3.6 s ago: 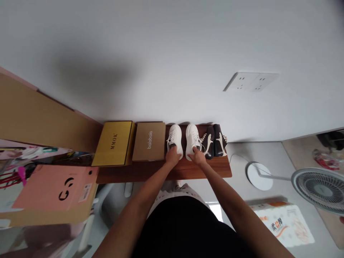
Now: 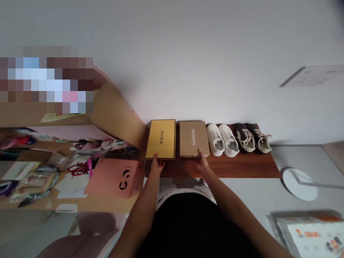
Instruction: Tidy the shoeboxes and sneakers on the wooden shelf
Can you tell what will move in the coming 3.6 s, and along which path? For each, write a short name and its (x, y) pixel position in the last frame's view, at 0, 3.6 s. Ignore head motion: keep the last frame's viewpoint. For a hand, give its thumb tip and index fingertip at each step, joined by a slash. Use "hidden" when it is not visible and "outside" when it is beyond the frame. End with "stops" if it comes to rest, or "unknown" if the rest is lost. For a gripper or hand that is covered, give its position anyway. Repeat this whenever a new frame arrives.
yellow shoebox: (162, 139) (170, 136)
left hand: (157, 154)/(158, 155) (229, 153)/(226, 151)

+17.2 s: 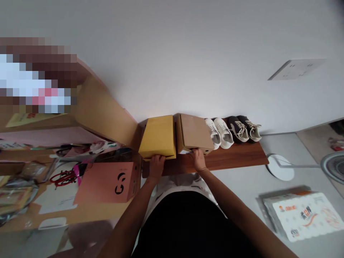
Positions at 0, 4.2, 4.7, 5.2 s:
right hand: (191, 156)/(191, 153) (167, 142)/(169, 144) unknown

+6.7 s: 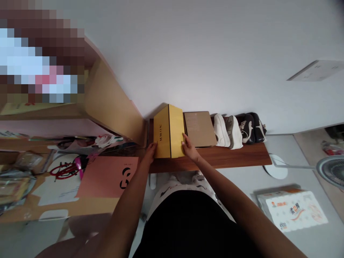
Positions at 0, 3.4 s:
left hand: (157, 142)/(157, 143) (192, 136)/(189, 137)
right hand: (182, 142)/(183, 133) (217, 135)/(214, 129)

